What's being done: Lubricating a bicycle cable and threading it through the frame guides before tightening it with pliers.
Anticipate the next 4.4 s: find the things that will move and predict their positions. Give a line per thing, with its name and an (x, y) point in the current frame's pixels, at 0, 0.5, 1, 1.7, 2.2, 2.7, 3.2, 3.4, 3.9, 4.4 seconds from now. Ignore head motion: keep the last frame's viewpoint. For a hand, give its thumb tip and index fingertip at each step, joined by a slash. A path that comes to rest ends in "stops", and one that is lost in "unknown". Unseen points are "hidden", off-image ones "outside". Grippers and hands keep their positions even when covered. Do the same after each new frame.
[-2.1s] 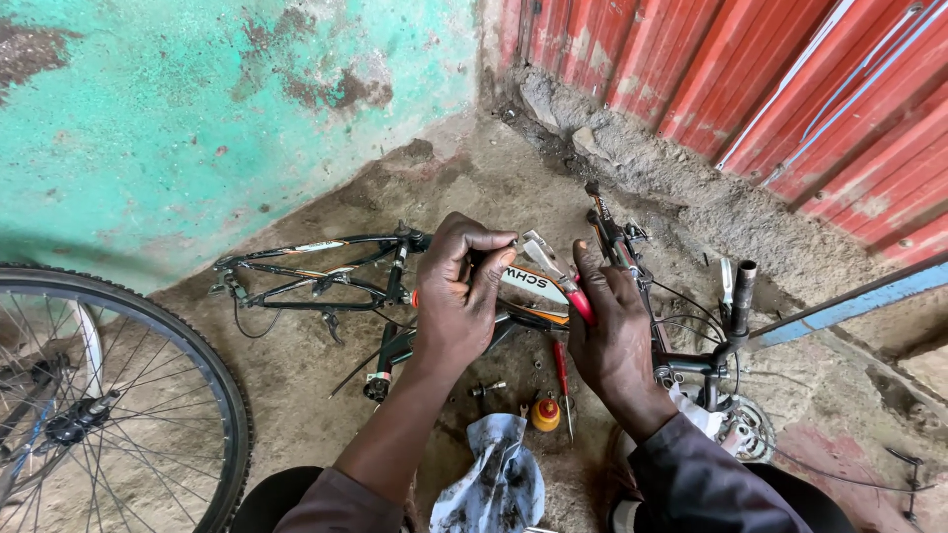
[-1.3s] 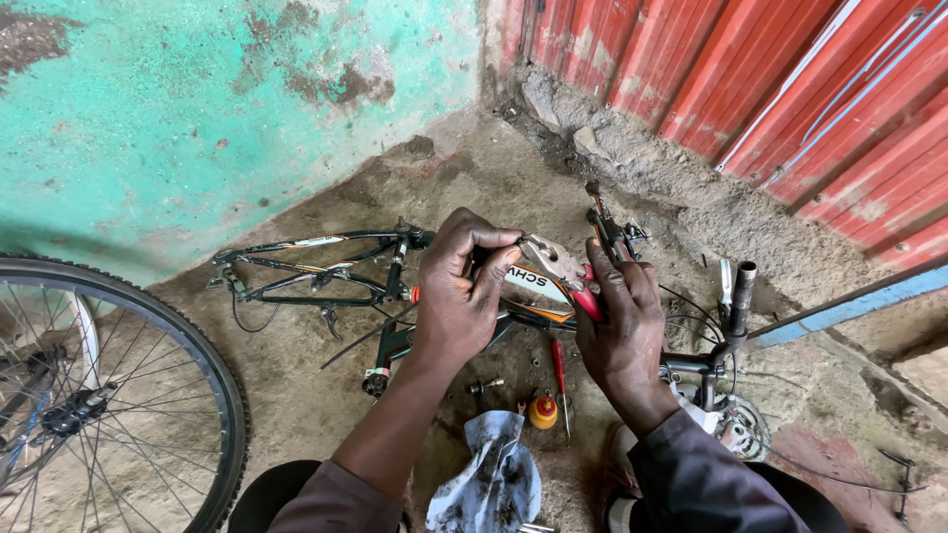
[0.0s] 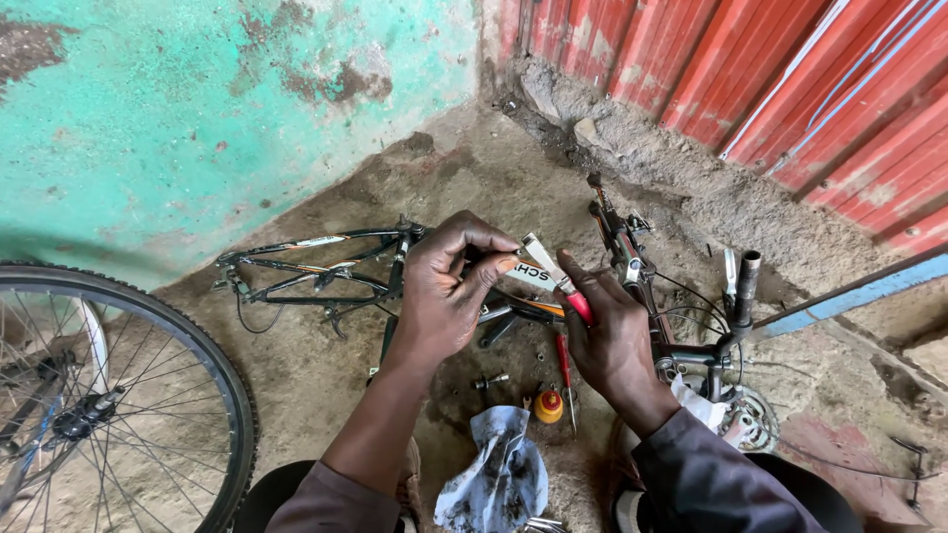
red-handled pliers: (563, 284) (563, 285) (566, 284) (514, 374) (489, 416) stops
black cable housing: (517, 250) (514, 249) (518, 253) hidden hidden (424, 299) (391, 315) (391, 332) (452, 272) (428, 265)
left hand: (516, 255)/(515, 248) (517, 257)/(512, 250) (518, 258)/(512, 252) (481, 231)/(485, 220) (438, 230)/(436, 224) (327, 220)/(336, 219) (346, 210)/(366, 211) (400, 228)/(419, 233) (334, 207)/(360, 194) (342, 203)/(363, 208)
right hand: (560, 295)/(556, 252) (568, 296)/(565, 250) (556, 305)/(556, 303) (549, 402)/(553, 399) (489, 391)/(488, 382) (466, 366)/(481, 338) (441, 401)/(441, 413) (454, 417)/(446, 422) (543, 289)/(546, 297) (527, 343)/(525, 319)

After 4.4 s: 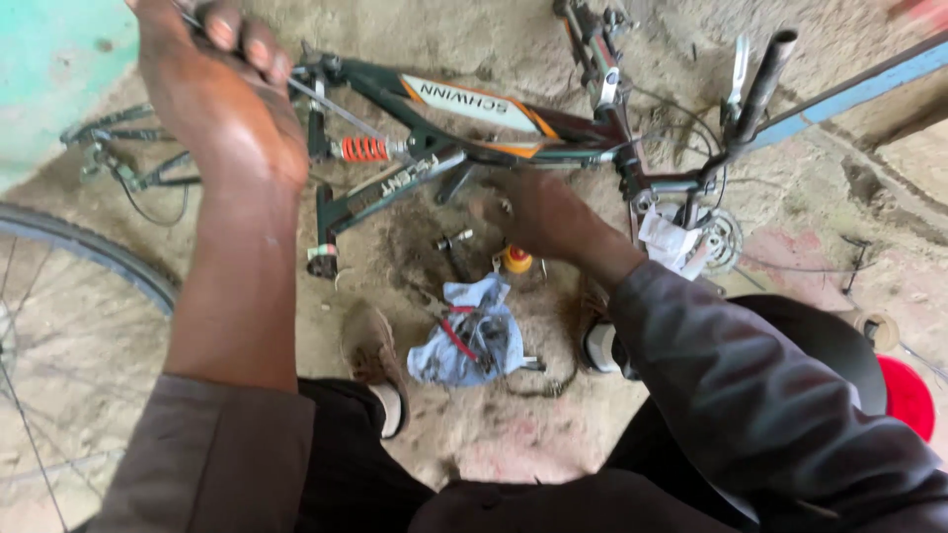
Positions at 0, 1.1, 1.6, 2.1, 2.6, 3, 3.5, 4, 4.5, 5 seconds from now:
black cable housing: (333, 108) (289, 117) (258, 144) (257, 136) (272, 143) (302, 139) (322, 133) (330, 121) (282, 141) (189, 187)
stained blue rag: (468, 341) (468, 341) (488, 320) (468, 221) (459, 359) (476, 397) stops
yellow oil bottle with red cap: (515, 259) (515, 259) (515, 259) (515, 259) (515, 259) (515, 259) (572, 190) (598, 174) (588, 192) (588, 192)
left hand: outside/(188, 5) (407, 98)/(418, 81) (360, 80)/(360, 53) (370, 81)/(371, 72) (377, 99)/(387, 101) (392, 110)/(399, 120) (410, 125)/(417, 123) (416, 111)/(425, 105) (406, 108)/(402, 118) (310, 80)/(318, 71)
right hand: (489, 210)/(482, 178) (484, 311)/(487, 298) (504, 292)/(504, 279) (459, 187)/(440, 173) (474, 393)/(485, 392) (523, 256)/(558, 231) (565, 199)/(592, 194) (583, 203)/(617, 195) (551, 239)/(549, 248) (510, 164)/(518, 158)

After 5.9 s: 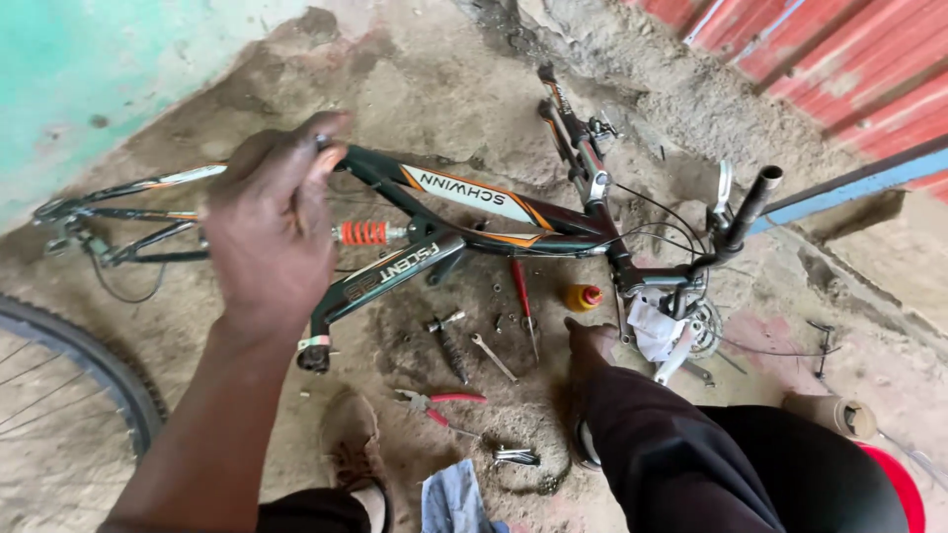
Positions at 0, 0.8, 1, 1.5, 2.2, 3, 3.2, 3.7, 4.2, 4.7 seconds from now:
black cable housing: hidden (289, 169) (318, 177) (263, 103) (409, 95) (510, 200) (515, 222) (501, 274) (541, 272) (574, 272)
yellow oil bottle with red cap: (582, 298) (541, 258) (560, 160) (633, 90) (580, 51) (739, 77) (668, 74) (675, 30) (672, 13) (647, 1)
left hand: (321, 148)/(338, 106) outside/(3, 68) (67, 109)/(95, 77) outside outside (313, 110)/(342, 109) (304, 115)/(322, 114) (353, 85)/(364, 96) (389, 56)/(412, 77) (390, 21)/(413, 37)
right hand: (569, 320)/(604, 334) (522, 269)/(553, 242) (533, 166)/(566, 140) (604, 88)/(623, 106) (559, 73)/(513, 76) (681, 131)/(517, 108) (613, 119)/(493, 85) (657, 8)/(635, 56) outside/(625, 43) (606, 7)/(618, 37)

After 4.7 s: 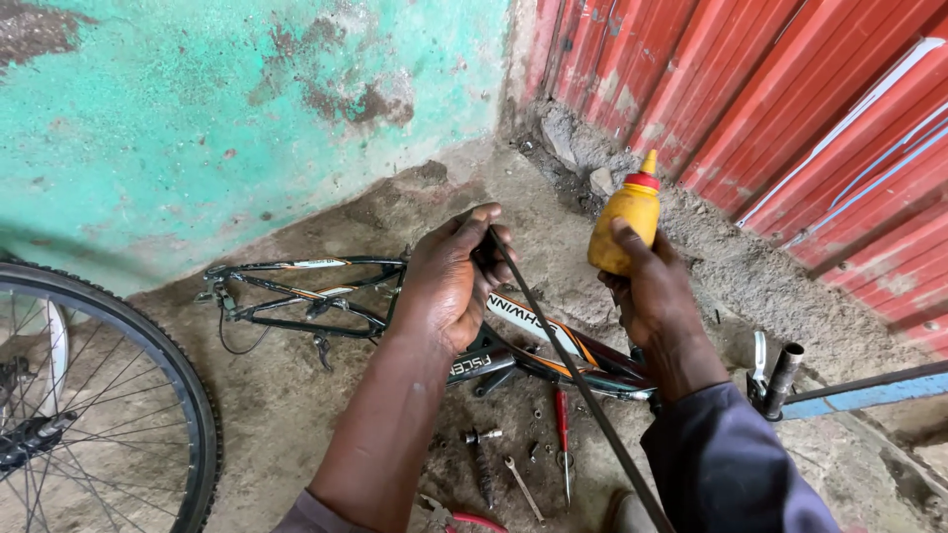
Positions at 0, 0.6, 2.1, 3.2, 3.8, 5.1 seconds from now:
black cable housing: (573, 373) (546, 389) (567, 422) stops
yellow oil bottle with red cap: (625, 222) (627, 214) (764, 175) stops
left hand: (484, 212)/(494, 219) (511, 215)/(548, 209) (616, 298)/(644, 309) stops
right hand: (613, 215)/(630, 228) (647, 217)/(658, 213) (817, 167)/(763, 161) (806, 169)/(759, 159) (809, 165)/(760, 157) (811, 161)/(762, 152)

